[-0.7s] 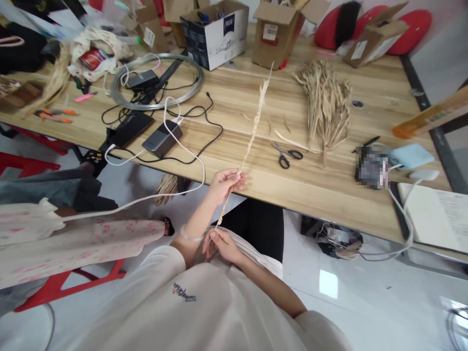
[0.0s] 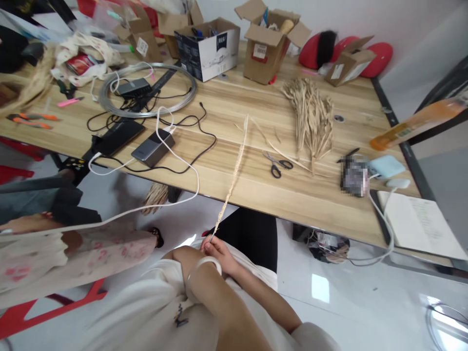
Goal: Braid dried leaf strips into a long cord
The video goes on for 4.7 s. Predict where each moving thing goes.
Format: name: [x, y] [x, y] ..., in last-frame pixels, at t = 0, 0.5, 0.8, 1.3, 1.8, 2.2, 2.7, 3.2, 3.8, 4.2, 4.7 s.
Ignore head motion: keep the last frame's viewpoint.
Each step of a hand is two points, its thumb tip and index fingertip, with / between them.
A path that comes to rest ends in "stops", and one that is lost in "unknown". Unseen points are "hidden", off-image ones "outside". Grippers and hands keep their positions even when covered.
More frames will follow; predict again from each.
braided dried leaf cord: [235, 175] [236, 178] [236, 181] [228, 171] [232, 161] [233, 156] [232, 157] [231, 151] [236, 166] [231, 175] [234, 178]
right hand: [207, 243]/[204, 249] [208, 236]/[207, 244] [204, 243]/[202, 248] [203, 232]/[202, 235] [199, 236]/[201, 243] [201, 235]/[201, 245] [200, 236]/[197, 240] [183, 230]/[181, 240] [304, 169]/[300, 163] [268, 152]/[261, 146] [262, 157]/[263, 165]

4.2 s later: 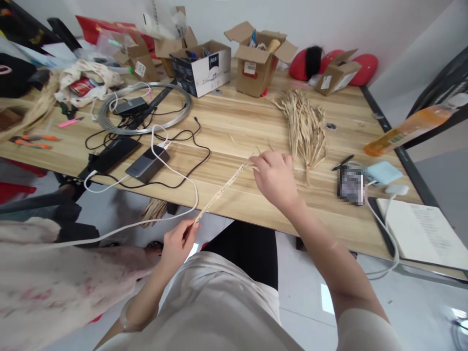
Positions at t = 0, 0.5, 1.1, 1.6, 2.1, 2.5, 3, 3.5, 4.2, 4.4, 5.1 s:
braided dried leaf cord: [222, 191] [225, 193] [232, 189] [223, 192] [223, 184] [222, 185] [221, 185] [219, 188] [223, 188] [224, 189] [228, 188]
left hand: [195, 228]/[198, 223] [204, 228]/[206, 224] [233, 192]/[230, 186] [260, 159]/[259, 168] [262, 161]/[257, 165] [258, 159]/[253, 164] [254, 156]/[250, 162] [256, 157]/[253, 163] [258, 159]/[254, 165] [260, 159]/[257, 166] [260, 169]/[256, 171]
right hand: [256, 167]/[250, 161] [252, 171]/[255, 178] [259, 158]/[257, 162] [258, 165]/[256, 172] [262, 157]/[260, 166] [264, 155]/[263, 159] [258, 160]/[259, 160] [262, 157]/[259, 158] [263, 154]/[263, 158] [263, 156]/[263, 160] [263, 158]/[270, 162]

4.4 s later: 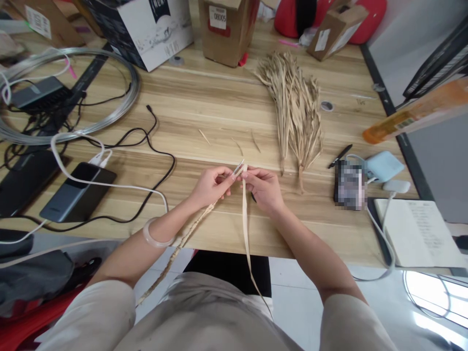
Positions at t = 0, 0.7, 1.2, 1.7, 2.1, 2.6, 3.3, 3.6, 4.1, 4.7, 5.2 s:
braided dried leaf cord: [192, 230] [200, 224] [193, 227] [198, 226] [194, 228] [195, 230] [197, 228] [196, 228] [194, 229] [197, 226] [197, 222]
left hand: [240, 177]/[238, 181] [241, 189]/[237, 190] [237, 180]/[235, 184] [229, 168]/[226, 173] [237, 178]/[234, 182] [239, 181]/[236, 183] [241, 184]/[239, 185] [240, 185]/[238, 187] [238, 179]/[239, 174] [231, 172]/[231, 159] [233, 166]/[232, 163]
right hand: [243, 174]/[245, 177] [245, 173]/[254, 177] [242, 177]/[243, 170] [254, 164]/[248, 164] [244, 172]/[249, 177] [247, 169]/[253, 175] [243, 173]/[247, 175] [243, 173]/[248, 173] [243, 176]/[240, 178] [241, 182]/[237, 185] [244, 179]/[244, 181]

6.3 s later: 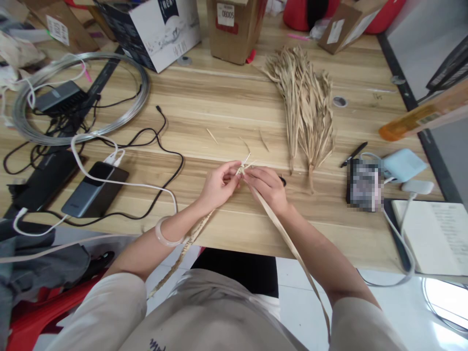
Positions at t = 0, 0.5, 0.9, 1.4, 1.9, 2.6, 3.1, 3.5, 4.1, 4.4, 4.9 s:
braided dried leaf cord: [197, 230] [196, 230] [195, 228] [198, 224] [197, 225] [199, 228] [201, 225] [200, 224] [195, 221] [192, 222] [191, 222]
black-handled scissors: [282, 180] [282, 180] [282, 180] [282, 180] [282, 180] [282, 180] [282, 180] [282, 180] [282, 180] [266, 185] [257, 176]
left hand: [244, 176]/[244, 163] [242, 174]/[244, 165] [246, 173]/[245, 167] [250, 179]/[251, 174] [246, 176]/[246, 172] [240, 179]/[244, 173] [246, 180]/[249, 174] [250, 180]/[250, 178] [241, 169]/[239, 172] [232, 161]/[231, 162] [230, 157]/[230, 159]
right hand: [247, 184]/[240, 179] [247, 185]/[242, 187] [247, 183]/[243, 184] [261, 163]/[260, 171] [251, 180]/[248, 178] [248, 179]/[241, 177] [252, 168]/[252, 175] [255, 166]/[253, 175] [258, 168]/[261, 172] [263, 192]/[272, 184] [261, 186]/[260, 174]

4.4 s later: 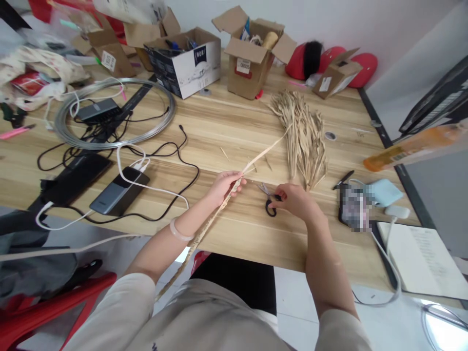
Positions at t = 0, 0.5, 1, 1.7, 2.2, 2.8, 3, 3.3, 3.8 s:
braided dried leaf cord: [206, 226] [205, 225] [207, 213] [211, 219] [210, 220] [211, 215] [213, 216] [211, 219] [211, 225]
black-handled scissors: [271, 199] [265, 189] [265, 187] [260, 187] [260, 184] [281, 176] [276, 179] [270, 183] [268, 187]
left hand: [245, 176]/[243, 176] [244, 172]/[243, 174] [240, 170]/[240, 171] [251, 184]/[248, 181] [247, 183]/[247, 180] [248, 179]/[247, 178] [250, 175]/[244, 177] [244, 173]/[238, 179] [244, 176]/[240, 181]
right hand: [268, 205]/[275, 199] [267, 199]/[266, 189] [259, 198]/[265, 185] [257, 191]/[258, 184] [260, 187]/[256, 183] [275, 180]/[281, 176] [276, 184]/[276, 181] [274, 189]/[270, 187] [288, 212]/[278, 202]

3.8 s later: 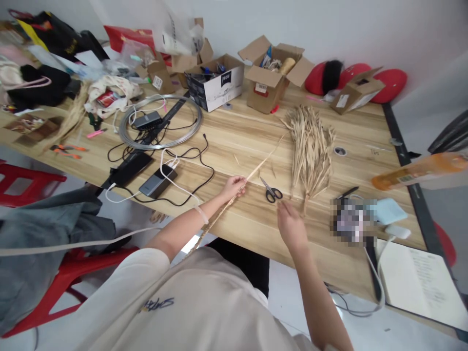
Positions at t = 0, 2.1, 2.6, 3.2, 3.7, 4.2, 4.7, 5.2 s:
right hand: [282, 213]/[275, 204] [296, 330]/[270, 308] unknown

